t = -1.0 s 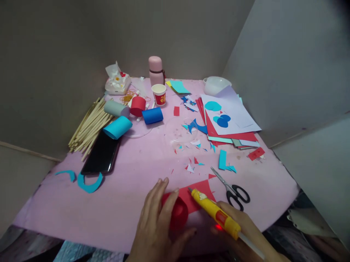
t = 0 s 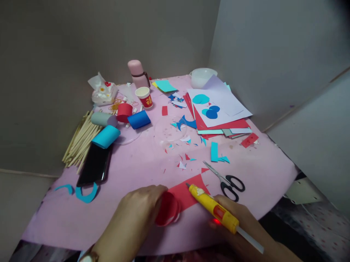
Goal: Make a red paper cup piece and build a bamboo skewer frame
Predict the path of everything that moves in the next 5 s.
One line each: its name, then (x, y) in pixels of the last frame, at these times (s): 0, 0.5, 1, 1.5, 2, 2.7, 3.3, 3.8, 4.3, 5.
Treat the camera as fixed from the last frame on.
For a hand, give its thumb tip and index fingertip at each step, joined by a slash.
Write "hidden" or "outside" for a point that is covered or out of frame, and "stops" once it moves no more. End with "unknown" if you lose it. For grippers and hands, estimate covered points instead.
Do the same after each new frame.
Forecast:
yellow hot glue gun: (215, 209) (207, 208) (208, 208) (204, 209) (204, 209) (204, 209) (204, 210) stops
right hand: (211, 221)/(213, 220) (201, 220)/(202, 216) (201, 218)/(199, 211) (198, 221)/(196, 214) (198, 220)/(196, 215) (197, 221)/(197, 216) (198, 222)/(198, 216) (198, 224)/(196, 216) unknown

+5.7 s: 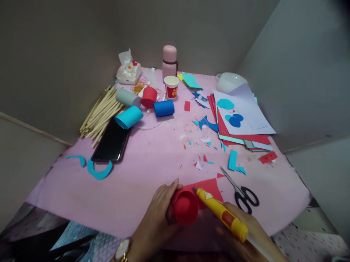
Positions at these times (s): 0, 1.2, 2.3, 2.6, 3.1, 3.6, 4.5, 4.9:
left hand: (178, 213)/(177, 183) (177, 211)/(175, 180) (179, 214)/(179, 183) (180, 216)/(179, 184) (185, 226)/(176, 184) (182, 214)/(175, 181) unknown

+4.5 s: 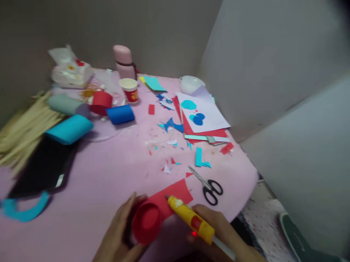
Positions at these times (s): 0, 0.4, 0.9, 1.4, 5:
yellow hot glue gun: (192, 220) (194, 223) (191, 226) (191, 225) (168, 228)
red paper tube: (146, 227) (147, 227) (145, 228) (147, 226) (102, 222)
right hand: (188, 238)/(188, 226) (187, 240)/(182, 232) (185, 242)/(184, 234) (184, 243)/(183, 235) (159, 252)/(154, 227)

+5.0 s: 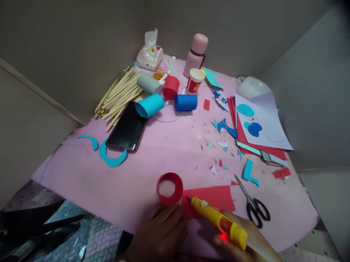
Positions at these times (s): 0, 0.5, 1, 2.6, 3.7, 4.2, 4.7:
yellow hot glue gun: (221, 221) (219, 220) (218, 216) (222, 215) hidden (235, 238) (227, 241)
right hand: (212, 238)/(203, 213) (211, 236)/(202, 212) (212, 228)/(208, 218) (215, 225)/(212, 222) unknown

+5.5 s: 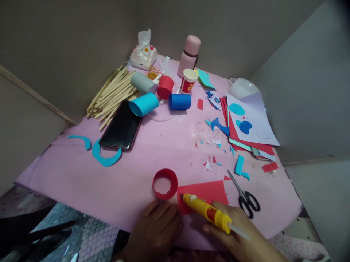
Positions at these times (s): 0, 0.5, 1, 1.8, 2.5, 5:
yellow hot glue gun: (208, 212) (208, 209) (210, 219) (229, 228) (221, 207) (268, 180)
red paper tube: (165, 184) (165, 184) (165, 184) (165, 184) (165, 184) (158, 178)
left hand: (182, 231)/(182, 225) (178, 227)/(182, 224) (177, 226)/(181, 225) (179, 221)/(183, 220) (179, 220)/(183, 221) (175, 186)/(131, 163)
right hand: (203, 225)/(209, 227) (202, 222)/(208, 223) (204, 234)/(211, 235) (225, 241)/(229, 240) (215, 217)/(222, 221) (265, 185)/(268, 179)

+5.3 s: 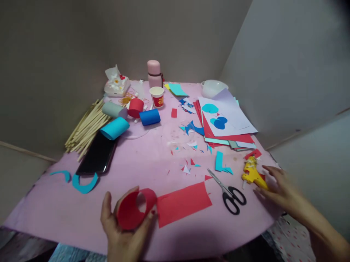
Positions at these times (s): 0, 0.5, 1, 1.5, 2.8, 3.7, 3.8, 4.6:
red paper tube: (136, 209) (171, 220) (173, 219) (173, 218) (175, 218) (178, 215) (177, 214) (174, 215)
left hand: (152, 208)/(109, 194) (170, 220)/(155, 196) (172, 217)/(167, 199) (172, 219)/(169, 197) (176, 223)/(164, 192) (162, 228)/(156, 202) (162, 226)/(156, 200) (164, 225)/(157, 199)
right hand: (257, 184)/(261, 167) (187, 232)/(190, 197) (185, 235)/(186, 200) (182, 234)/(182, 202) (182, 234)/(181, 202) (181, 228)/(180, 203) (179, 226)/(179, 204) (178, 223)/(178, 202)

